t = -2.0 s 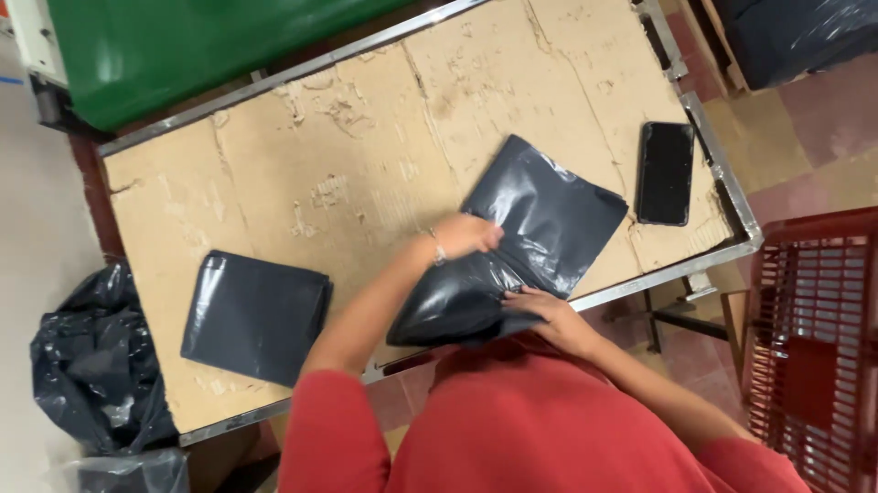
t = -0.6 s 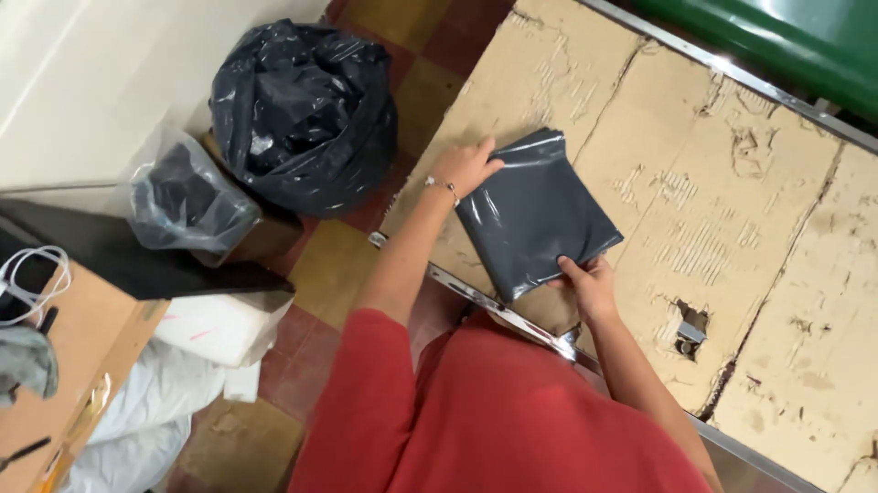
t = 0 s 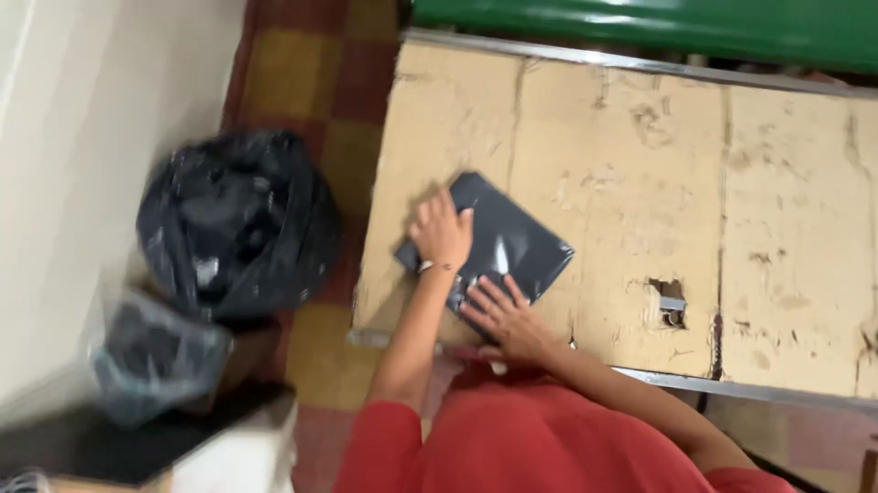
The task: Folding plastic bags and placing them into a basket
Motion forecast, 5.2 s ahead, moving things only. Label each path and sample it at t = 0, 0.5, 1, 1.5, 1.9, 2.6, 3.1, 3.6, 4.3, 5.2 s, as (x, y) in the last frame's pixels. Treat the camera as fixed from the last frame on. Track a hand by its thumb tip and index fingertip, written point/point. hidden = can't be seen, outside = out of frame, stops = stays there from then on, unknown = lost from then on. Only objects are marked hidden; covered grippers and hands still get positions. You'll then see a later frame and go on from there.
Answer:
black plastic bag: (494, 249) (567, 296) outside outside outside outside hidden hidden hidden hidden
black plastic bag: hidden hidden hidden hidden hidden hidden hidden hidden outside (576, 163)
left hand: (470, 213)/(444, 190) (546, 289)/(558, 262) outside outside outside outside (840, 447)/(827, 427) (563, 231)/(560, 222) (537, 88)/(534, 95) (485, 309)/(462, 277)
right hand: (477, 356)/(459, 306) (602, 312)/(609, 249) outside outside outside outside outside (772, 274)/(780, 263) (793, 126)/(773, 124) (695, 269)/(656, 291)

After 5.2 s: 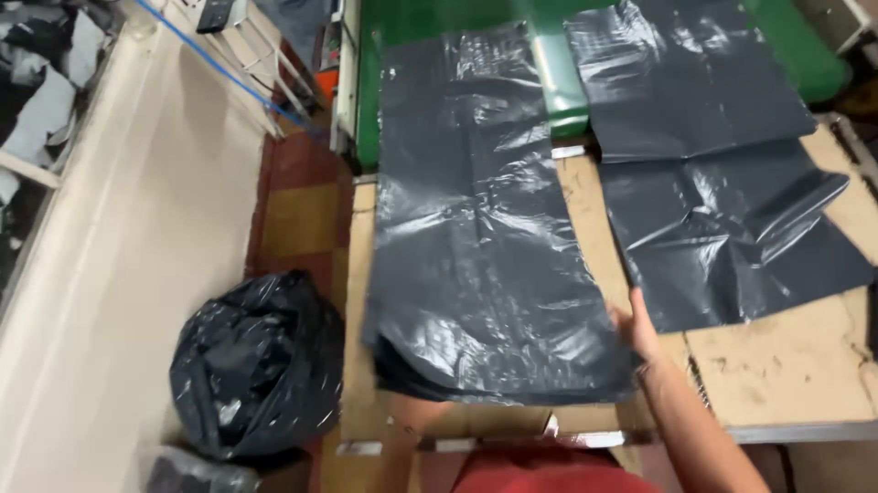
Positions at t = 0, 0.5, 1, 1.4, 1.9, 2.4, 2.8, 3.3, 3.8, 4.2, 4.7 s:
black plastic bag: (480, 226) (473, 302) (470, 408) (478, 259) (480, 278) (472, 270) (471, 276) (478, 273) (479, 284) (480, 326) (478, 338)
left hand: (448, 372)/(426, 347) (392, 419)/(401, 413) outside (342, 231)/(360, 237) (378, 294)/(372, 296) (405, 388)/(385, 375) (431, 346)/(421, 327) (481, 319)/(474, 292) (389, 259)/(430, 266) (391, 290)/(377, 287) (480, 310)/(462, 280)
right hand: (628, 291)/(603, 321) (606, 364)/(598, 351) unknown

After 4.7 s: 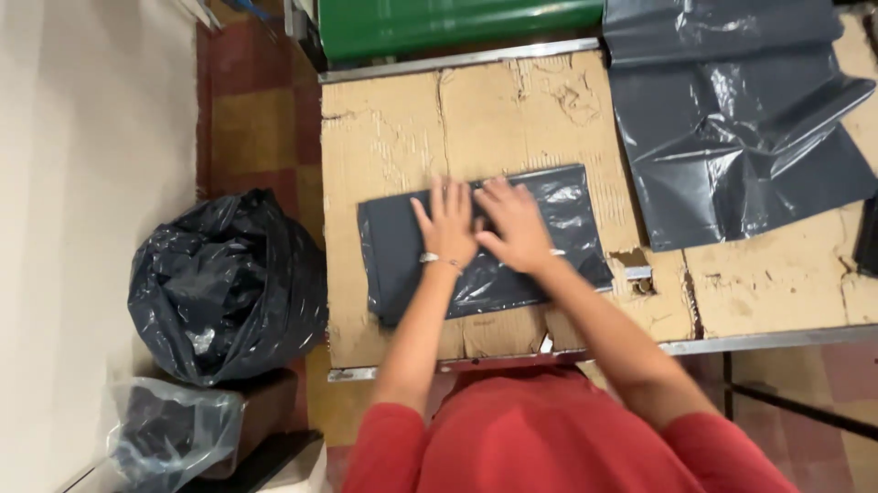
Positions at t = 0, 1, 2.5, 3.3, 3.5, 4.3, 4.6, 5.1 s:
black plastic bag: (480, 249) (491, 276) (451, 272) stops
black plastic bag: (730, 120) (730, 120) (811, 23) (859, 154) outside (748, 133) (709, 149) (735, 141)
left hand: (479, 220)/(459, 187) (441, 250)/(456, 264) (722, 250)/(690, 200) (687, 317)/(691, 313) outside (576, 117)/(602, 138) (584, 160)/(566, 164) (715, 170)/(697, 150)
right hand: (480, 238)/(482, 193) (521, 334)/(517, 338) (837, 119)/(841, 99) outside outside (848, 66)/(847, 69) (775, 94)/(784, 93) (744, 72)/(759, 26)

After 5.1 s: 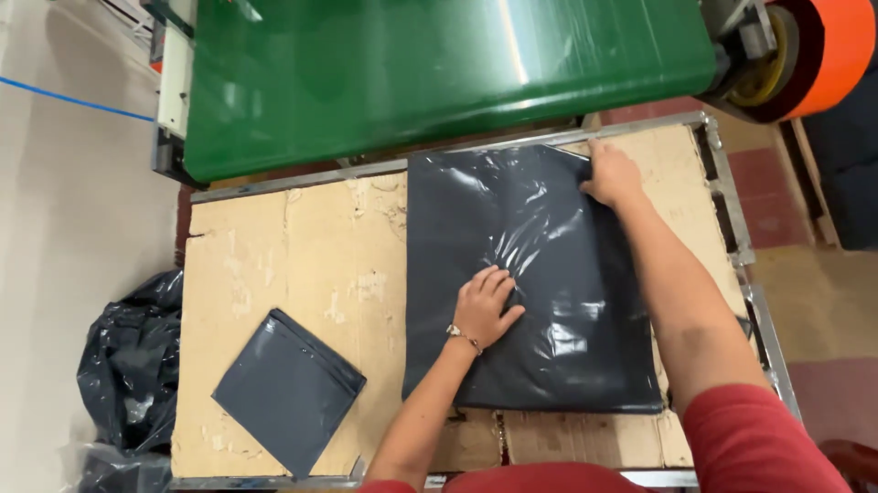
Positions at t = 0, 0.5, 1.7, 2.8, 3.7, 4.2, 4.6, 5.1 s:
black plastic bag: (528, 281) (519, 344) (516, 386) (385, 395) (251, 418) (253, 407) (250, 449) outside
left hand: (522, 303)/(511, 279) (409, 261)/(424, 276) (515, 330)/(516, 353) (305, 428)/(278, 404) (239, 374)/(218, 352) (263, 384)/(246, 356) (271, 389)/(271, 374) outside
right hand: (580, 187)/(592, 142) (616, 362)/(614, 361) (536, 450)/(526, 436) (476, 372)/(474, 359) (322, 425)/(319, 402) (284, 488)/(257, 461) (276, 445)/(300, 386) outside

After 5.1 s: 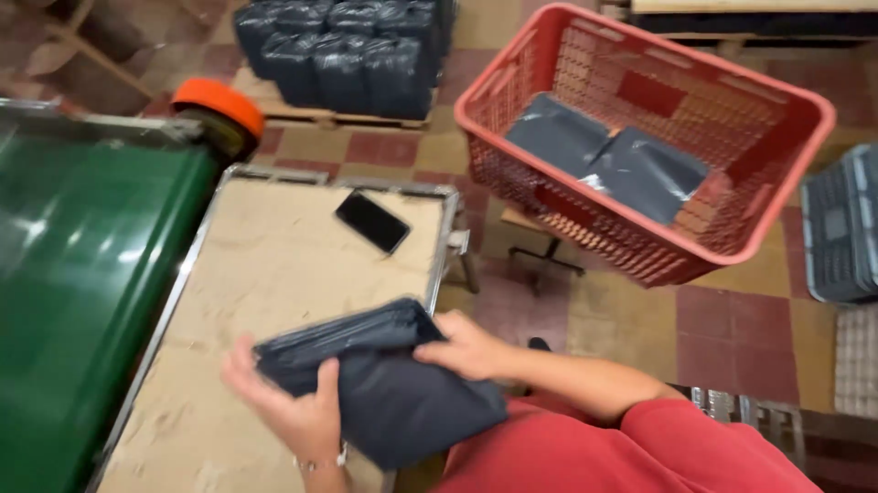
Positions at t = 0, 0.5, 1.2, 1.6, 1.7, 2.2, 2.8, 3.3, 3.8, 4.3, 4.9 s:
black plastic bag: (384, 383) (586, 75) (551, 143) (554, 136) (554, 136) (554, 136) (554, 136) hidden hidden hidden hidden
left hand: (333, 360)/(231, 357) (490, 169)/(497, 162) (456, 252)/(462, 250) (449, 265)/(452, 261) (450, 270)/(455, 267) (418, 340)/(422, 335) outside/(356, 486) outside outside outside outside
right hand: (417, 350)/(421, 344) (626, 61)/(621, 66) (575, 156)/(579, 155) (580, 147)/(606, 134) (559, 142)/(570, 106) (549, 105)/(553, 91) (309, 371)/(296, 357) (318, 398)/(301, 369) (314, 414)/(299, 372) stops

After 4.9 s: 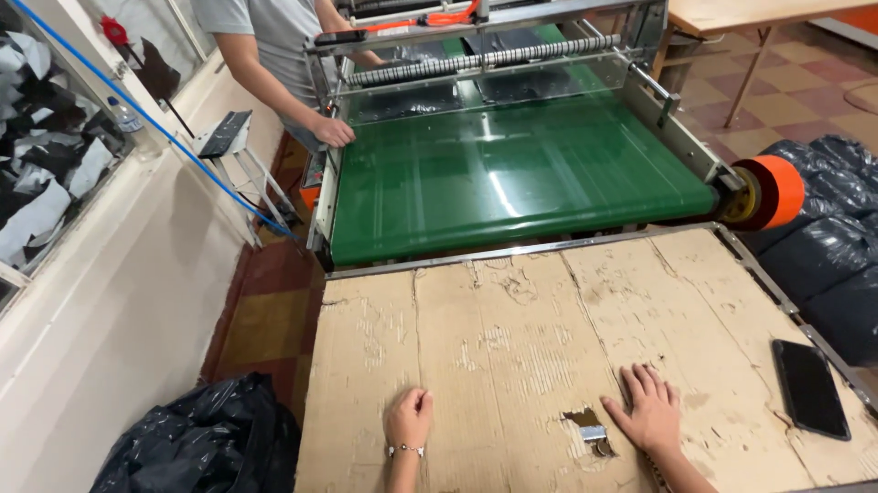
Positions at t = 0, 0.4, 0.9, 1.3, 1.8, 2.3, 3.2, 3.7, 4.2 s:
left hand: (427, 393)/(424, 403) (426, 395)/(423, 401) (425, 395)/(423, 402) (423, 395)/(421, 403) (424, 398)/(421, 406) (425, 393)/(420, 403) (443, 360)/(442, 364) (456, 290)/(455, 292) (432, 253)/(442, 257)
right hand: (600, 396)/(622, 366) (600, 398)/(622, 367) (599, 398)/(621, 367) (598, 399)/(620, 368) (596, 399)/(620, 370) (593, 394)/(616, 364) (608, 373)/(624, 363) (597, 290)/(597, 289) (588, 240)/(579, 246)

